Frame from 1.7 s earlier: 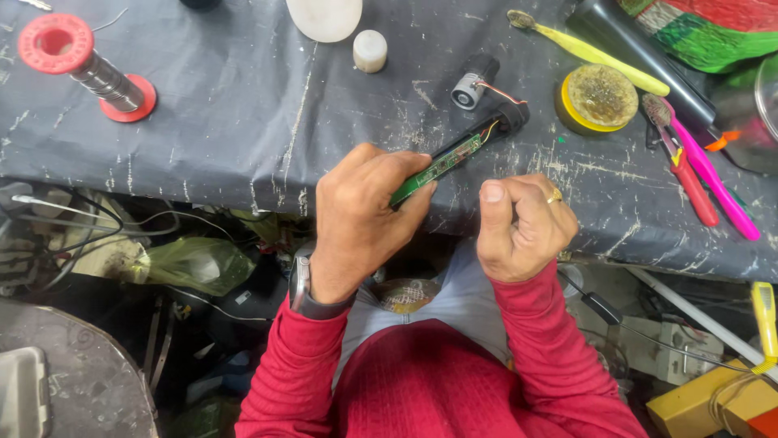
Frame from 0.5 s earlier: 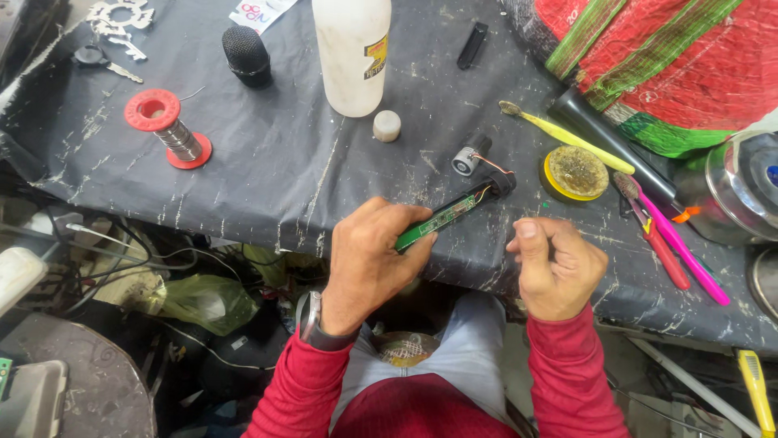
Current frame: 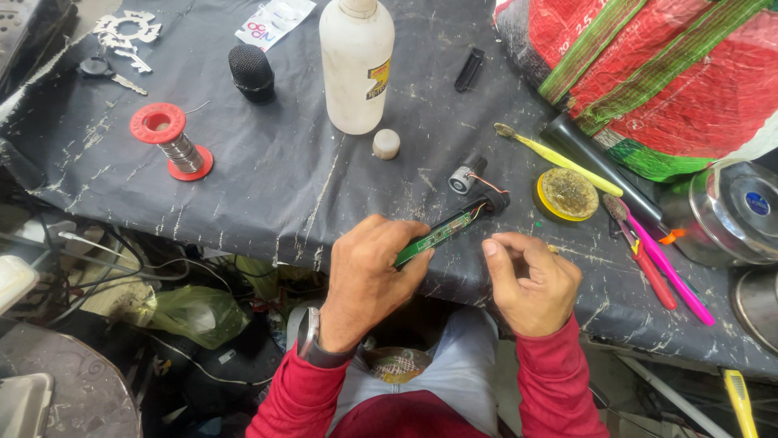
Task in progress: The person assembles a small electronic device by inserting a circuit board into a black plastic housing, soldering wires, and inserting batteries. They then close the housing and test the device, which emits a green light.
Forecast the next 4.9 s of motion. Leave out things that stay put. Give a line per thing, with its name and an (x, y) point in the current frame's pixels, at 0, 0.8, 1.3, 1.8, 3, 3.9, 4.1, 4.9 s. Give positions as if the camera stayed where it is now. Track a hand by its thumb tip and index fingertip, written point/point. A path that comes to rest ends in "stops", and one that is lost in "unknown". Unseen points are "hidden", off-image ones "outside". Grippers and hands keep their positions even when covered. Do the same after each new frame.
right hand: (489, 243)/(500, 239) (485, 241)/(497, 238) (484, 241)/(496, 238) (481, 240)/(493, 239) (464, 240)/(470, 240) (458, 235)/(474, 252) (458, 238)/(472, 245) (454, 238)/(463, 239)

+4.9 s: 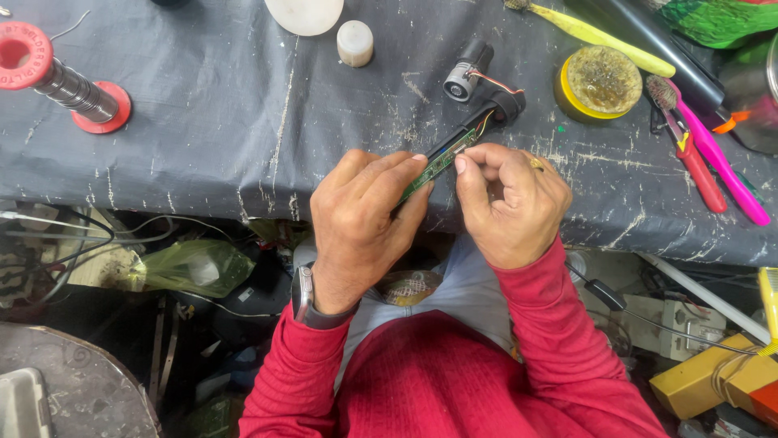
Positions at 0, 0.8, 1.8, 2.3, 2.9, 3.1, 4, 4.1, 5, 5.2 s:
green circuit board in black frame with wired microphone capsule: (450, 151) (449, 150) (453, 150) (453, 147) (448, 154) (446, 152) (437, 10) outside outside outside
left hand: (426, 184)/(418, 156) (425, 181)/(417, 154) (425, 184)/(420, 154) (425, 183)/(421, 155) (424, 182)/(417, 157) (423, 178)/(413, 150) (359, 151)/(273, 49) (359, 149)/(291, 62) (362, 136)/(314, 69) (365, 121)/(328, 66)
right hand: (462, 157)/(474, 158) (463, 158)/(476, 153) (464, 151)/(480, 156) (465, 150)/(480, 156) (478, 159)/(491, 153) (479, 160)/(494, 152) (481, 63)/(483, 11) (494, 13)/outside outside outside

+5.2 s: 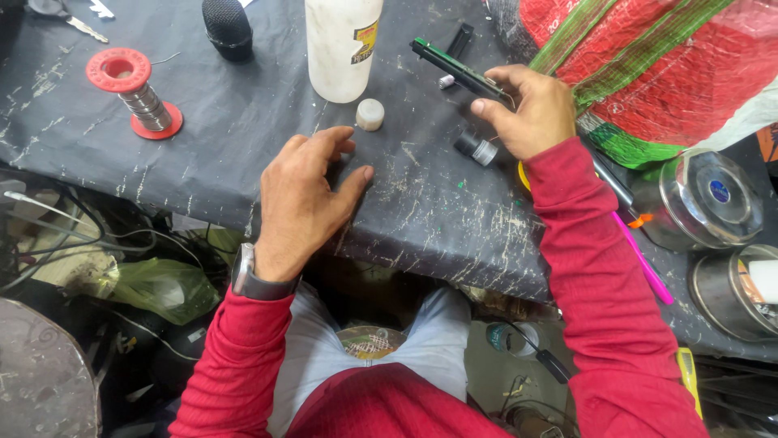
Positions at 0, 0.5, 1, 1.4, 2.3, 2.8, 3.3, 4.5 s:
green circuit board in black frame with wired microphone capsule: (468, 75) (508, 97) (502, 57) (479, 88) (405, 150) (412, 136) (426, 118) (563, 21)
black tubular microphone housing: (611, 180) hidden hidden hidden hidden hidden hidden (512, 87)
blue AA battery: hidden (484, 104) (465, 136) (458, 121) stops
left hand: (368, 172)/(349, 128) (448, 156)/(434, 122) (466, 160)/(458, 126) (479, 143)/(445, 86) (338, 142)/(314, 101) unknown
right hand: (479, 105)/(491, 76) (518, 109)/(528, 92) (541, 65)/(554, 59) (550, 64)/(541, 62) (466, 172)/(455, 130) (472, 155)/(464, 114) (485, 145)/(486, 98) (571, 85)/(592, 31)

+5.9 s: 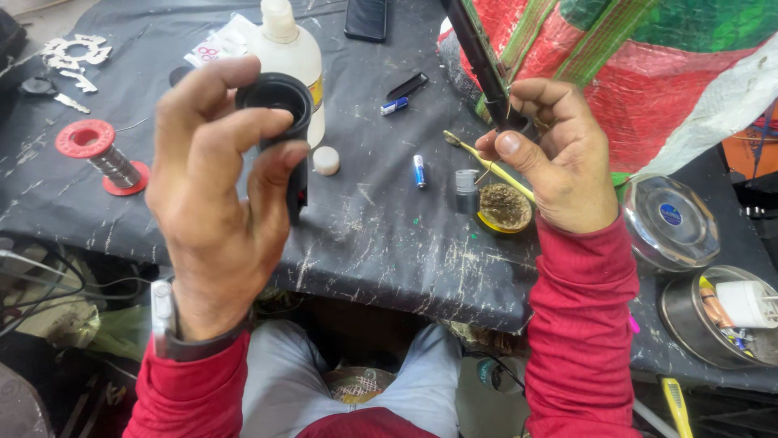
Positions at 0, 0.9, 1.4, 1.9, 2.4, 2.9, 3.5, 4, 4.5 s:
green circuit board in black frame with wired microphone capsule: (479, 55) (401, 104) (430, 161) (427, 179) (408, 203) (361, 205) (342, 194) (349, 177) (362, 183)
black tubular microphone housing: (286, 146) (243, 202) (230, 204) (212, 206) (235, 187) (251, 185) (252, 178) (264, 167) (269, 188)
left hand: (306, 131)/(279, 119) (300, 246)/(238, 202) (290, 226)/(246, 185) (287, 223)/(220, 195) (320, 182)/(240, 155) (328, 181)/(264, 134) (338, 224)/(299, 149) (286, 187)/(266, 143) (279, 185)/(272, 177)
right hand: (502, 140)/(518, 92) (454, 160)/(474, 118) (496, 182)/(510, 147) (499, 198)/(503, 157) (470, 222)/(480, 180) (415, 231)/(431, 190) (393, 233)/(387, 185) (418, 210)/(412, 164) (419, 206)/(416, 161)

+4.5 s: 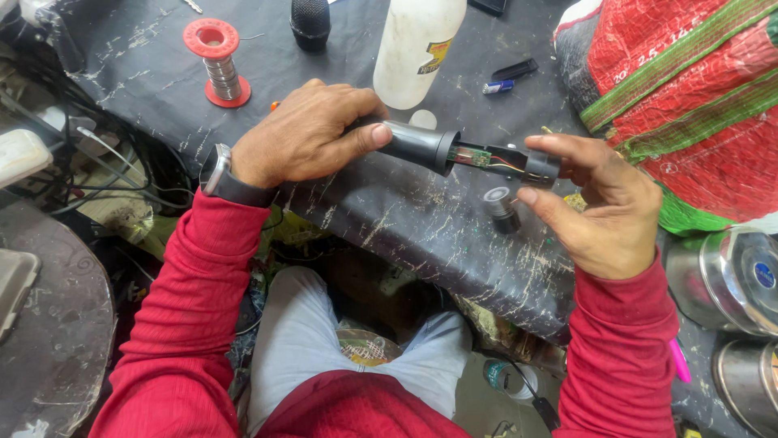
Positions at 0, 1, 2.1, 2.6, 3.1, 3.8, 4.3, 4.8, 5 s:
green circuit board in black frame with wired microphone capsule: (472, 156) (487, 160) (503, 172) (509, 171) (509, 177) hidden hidden hidden hidden
black tubular microphone housing: (371, 134) (385, 141) (405, 157) (405, 160) (410, 163) (395, 154) (408, 161) (421, 160) (423, 162)
left hand: (387, 134)/(373, 124) (389, 167)/(384, 124) (410, 184)/(403, 137) (395, 182)/(379, 137) (401, 184)/(389, 138) (388, 175)/(377, 130) (368, 181)/(376, 164) (376, 178)/(318, 109) (378, 180)/(327, 110)
right hand: (523, 196)/(544, 149) (509, 191)/(528, 153) (501, 201)/(510, 159) (505, 196)/(520, 163) (511, 198)/(521, 162) (493, 199)/(502, 156) (495, 188)/(500, 143) (522, 180)/(531, 150) (524, 184)/(532, 157)

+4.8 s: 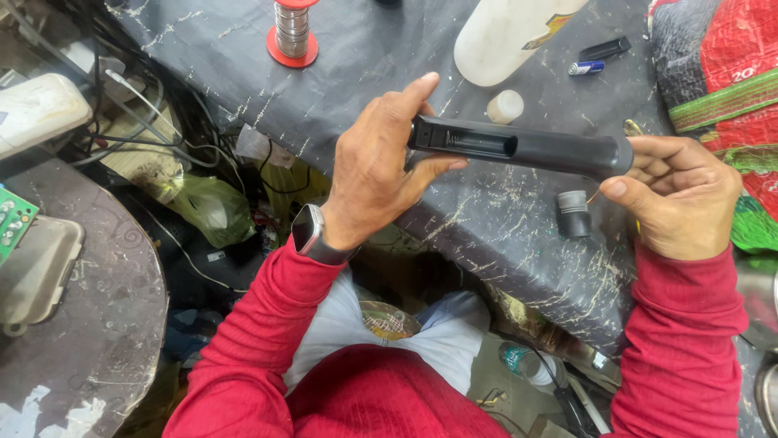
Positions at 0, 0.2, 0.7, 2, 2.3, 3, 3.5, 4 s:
black tubular microphone housing: (511, 145) (510, 148) (513, 151) (514, 152) (513, 153) (512, 153) (509, 157) (510, 161)
left hand: (462, 161)/(427, 74) (462, 163)/(433, 76) (465, 172)/(435, 78) (456, 186)/(441, 122) (453, 187)/(443, 133) (452, 185)/(436, 136) (449, 189)/(437, 137) (450, 191)/(438, 139)
right hand: (608, 181)/(624, 149) (607, 184)/(622, 156) (615, 184)/(626, 157) (617, 147)/(608, 143) (616, 151)/(607, 150) (626, 153)/(627, 147) (611, 165)/(614, 158) (617, 170)/(619, 164)

